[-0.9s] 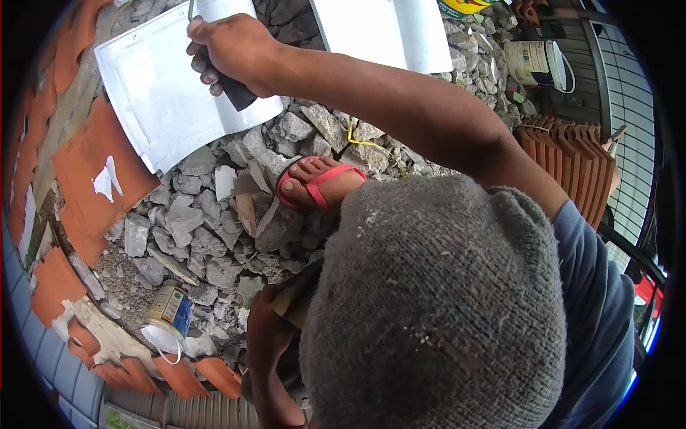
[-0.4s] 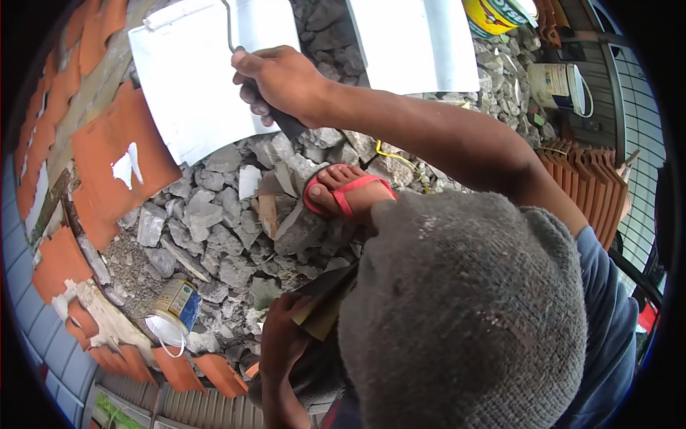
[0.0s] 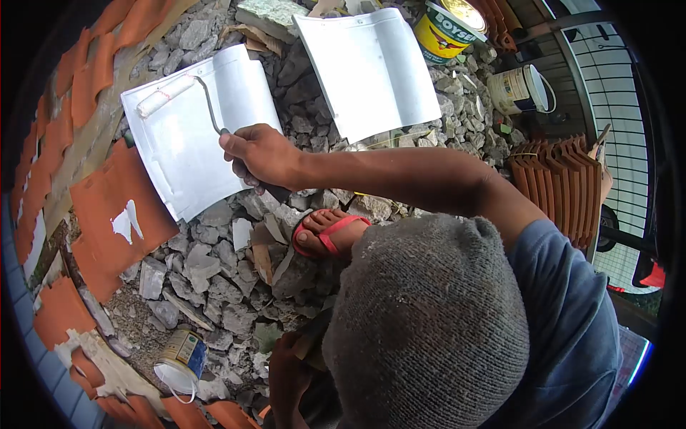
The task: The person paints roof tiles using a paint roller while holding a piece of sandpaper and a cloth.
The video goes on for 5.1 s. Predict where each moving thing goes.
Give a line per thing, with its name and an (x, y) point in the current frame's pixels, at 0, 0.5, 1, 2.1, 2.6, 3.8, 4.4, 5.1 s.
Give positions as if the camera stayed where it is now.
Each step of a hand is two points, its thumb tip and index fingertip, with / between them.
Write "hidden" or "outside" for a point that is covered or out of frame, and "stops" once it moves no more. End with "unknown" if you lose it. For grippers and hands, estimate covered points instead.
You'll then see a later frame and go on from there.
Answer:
small paint roller with black handle: (210, 110) (207, 121) (207, 175) (215, 147) (221, 145) (220, 148) (220, 150) (215, 167)
right hand: (219, 135)/(232, 165) (222, 148)/(235, 174) (233, 200)/(255, 221) (235, 175)/(250, 197) (239, 172)/(255, 194) (239, 175)/(255, 196) (241, 179)/(257, 200) (237, 193)/(258, 213)

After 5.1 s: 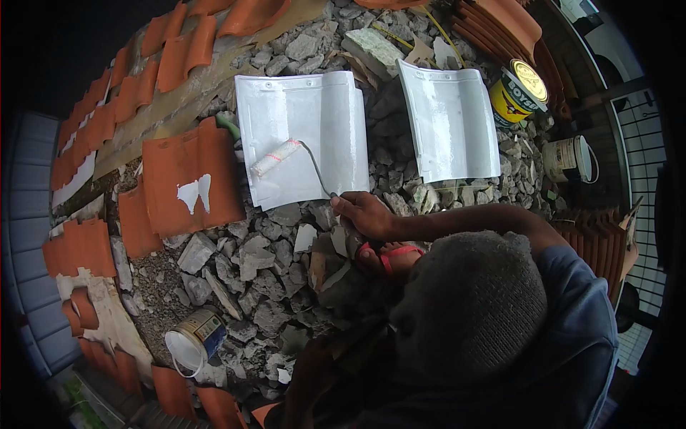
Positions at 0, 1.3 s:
small paint roller with black handle: (316, 169) (326, 154)
right hand: (332, 197)/(342, 220) (343, 185)/(347, 206)

